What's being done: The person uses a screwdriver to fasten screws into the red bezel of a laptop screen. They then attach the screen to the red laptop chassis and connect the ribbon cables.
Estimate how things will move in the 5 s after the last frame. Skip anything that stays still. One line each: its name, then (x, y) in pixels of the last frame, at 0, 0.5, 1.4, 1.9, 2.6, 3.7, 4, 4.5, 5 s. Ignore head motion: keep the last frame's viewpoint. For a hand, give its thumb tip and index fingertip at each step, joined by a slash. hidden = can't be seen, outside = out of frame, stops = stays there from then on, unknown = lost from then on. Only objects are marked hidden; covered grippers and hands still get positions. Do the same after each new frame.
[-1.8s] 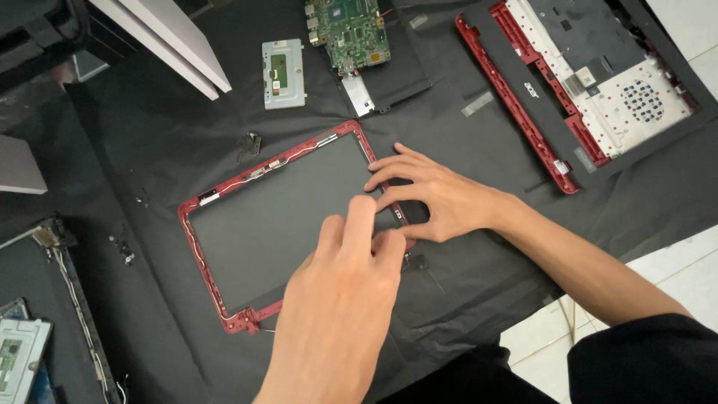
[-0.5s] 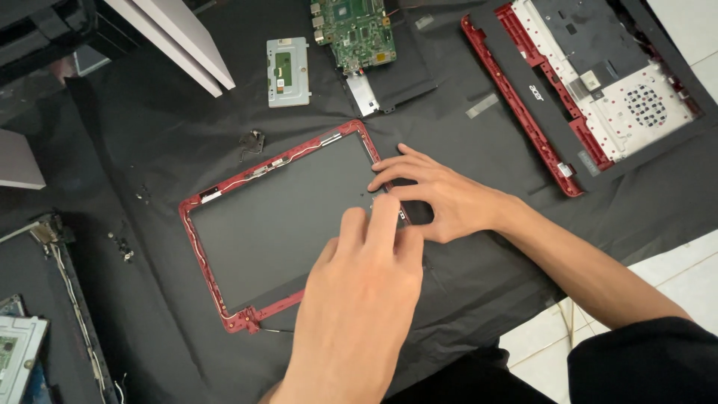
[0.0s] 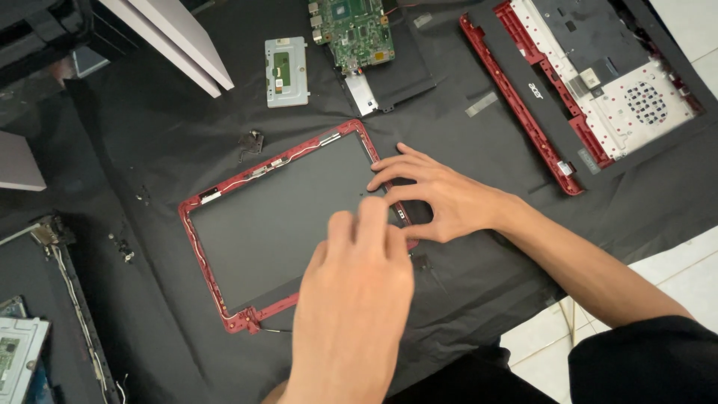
black-handled screwdriver: hidden (333, 231) (323, 208) (336, 207) (335, 207) (336, 214) (362, 240) hidden hidden
left hand: (377, 285)/(377, 242) (325, 238)/(312, 241) (310, 214)/(299, 216) (329, 220)/(313, 216) (326, 218)/(307, 217) (318, 226)/(301, 216) (355, 248)/(339, 242) (370, 264)/(379, 250) (375, 281)/(380, 270)
right hand: (404, 241)/(383, 212) (394, 234)/(377, 204) (392, 230)/(373, 206) (393, 200)/(384, 191) (393, 199)/(387, 191) (398, 208)/(393, 197) (406, 199)/(390, 181) (400, 211)/(386, 193) (399, 212)/(387, 196)

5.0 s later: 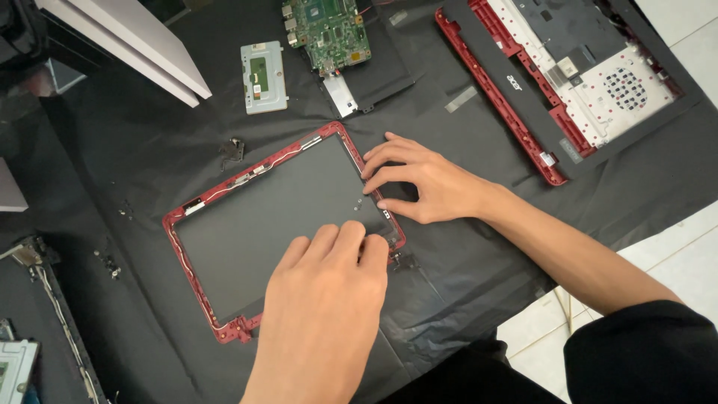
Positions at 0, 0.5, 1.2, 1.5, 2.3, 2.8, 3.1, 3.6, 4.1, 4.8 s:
left hand: (358, 283)/(362, 272) (356, 280)/(360, 275) (366, 281)/(369, 277) (399, 248)/(380, 233) (386, 276)/(383, 262) (378, 285)/(386, 242) (382, 268)/(379, 245) (375, 265)/(377, 225) (392, 257)/(359, 250) (370, 270)/(365, 253)

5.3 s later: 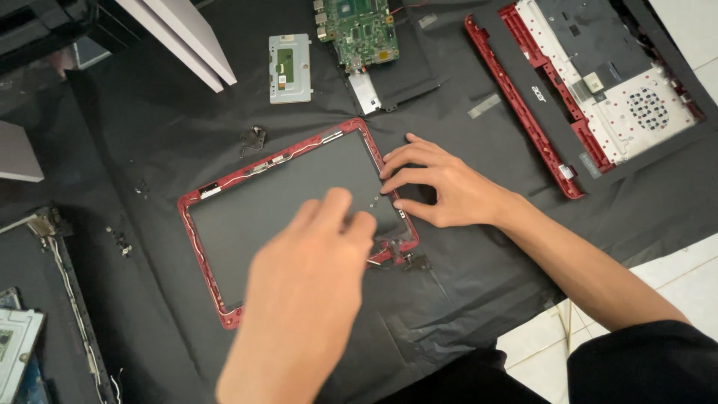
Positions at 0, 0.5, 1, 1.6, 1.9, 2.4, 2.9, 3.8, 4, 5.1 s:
black-handled screwdriver: hidden (262, 225) (80, 267) (46, 254) (61, 239) (151, 177) (178, 165) (184, 151) (196, 152) (189, 136)
small metal hinge: (255, 138) (255, 138) (255, 138) (255, 138) (250, 145) (241, 158) (211, 178) (217, 178) (218, 174) (204, 157)
left hand: (353, 256)/(357, 238) (239, 237)/(228, 232) (27, 288)/(33, 292) outside/(15, 288) (9, 251)/(33, 268) (154, 203)/(140, 200) (172, 188)/(167, 194) (181, 178)/(169, 188) (194, 175)/(182, 196) (181, 172)/(172, 174)
right hand: (402, 208)/(387, 194) (389, 207)/(380, 191) (387, 204)/(379, 187) (253, 154)/(229, 118) (252, 153)/(249, 135) (250, 166)/(259, 160) (229, 181)/(222, 176) (229, 178)/(236, 183) (227, 168)/(219, 159) (216, 149)/(202, 136)

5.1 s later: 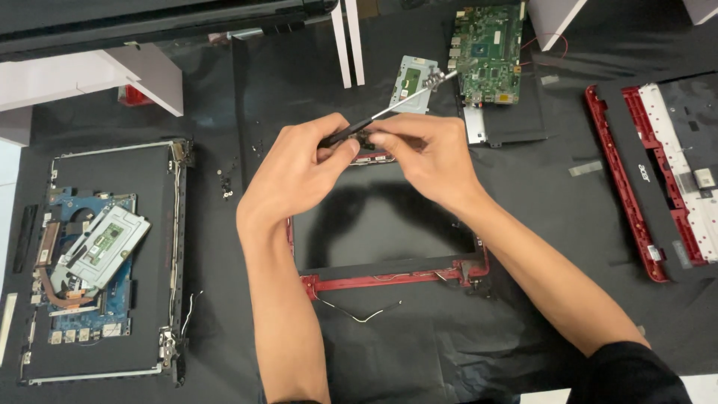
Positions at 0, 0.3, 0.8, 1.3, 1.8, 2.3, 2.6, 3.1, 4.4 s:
black-handled screwdriver: (370, 120) (370, 114) (365, 107) (366, 110) (300, 148) (294, 219) (291, 222) (289, 223) (293, 246)
small metal hinge: (365, 140) (366, 141) (368, 136) (371, 136) (316, 248) (304, 261) (298, 265) (297, 265) (294, 285)
left hand: (355, 145)/(343, 145) (356, 148)/(345, 151) (356, 142)/(350, 147) (359, 144)/(352, 147) (298, 181)/(282, 184) (293, 235)/(296, 238) (291, 242)/(289, 242) (288, 240)/(279, 243) (286, 271)/(280, 264)
right hand: (378, 137)/(371, 124) (383, 128)/(371, 131) (387, 123)/(376, 130) (391, 115)/(375, 129) (319, 235)/(313, 230) (319, 259)/(315, 255) (318, 260)/(309, 247) (344, 274)/(318, 251) (343, 296)/(302, 272)

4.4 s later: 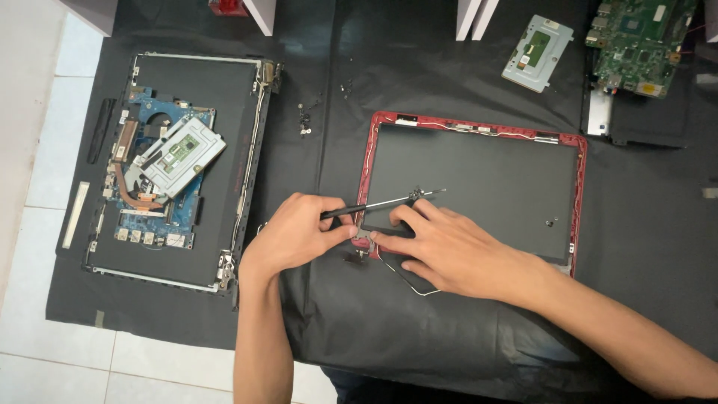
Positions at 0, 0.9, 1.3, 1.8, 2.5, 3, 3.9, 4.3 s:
right hand: (409, 273)/(370, 238) (410, 271)/(379, 239) (425, 259)/(384, 236) (452, 275)/(384, 231) (536, 284)/(540, 220) (557, 297)/(604, 220) (567, 310)/(602, 252) (567, 303)/(594, 251)

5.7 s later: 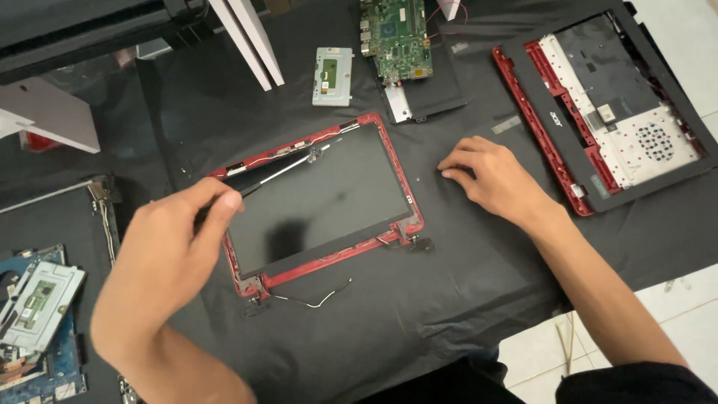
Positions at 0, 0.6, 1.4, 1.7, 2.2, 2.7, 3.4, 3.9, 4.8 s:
black-handled screwdriver: (257, 186) (225, 199) (192, 222) (193, 224) (189, 228) (185, 233) (134, 285) (139, 286) (141, 281)
left hand: (235, 198)/(227, 203) (199, 212)/(195, 205) (160, 234)/(159, 232) (161, 237)/(160, 235) (164, 239)/(156, 237) (164, 244)/(151, 234) (118, 289)/(99, 302) (122, 289)/(102, 295) (137, 287)/(121, 281)
right hand: (448, 177)/(444, 167) (384, 155)/(384, 149) (305, 186)/(305, 189) (304, 190)/(306, 189) (296, 203)/(301, 197) (288, 213)/(292, 207) (262, 317)/(235, 278) stops

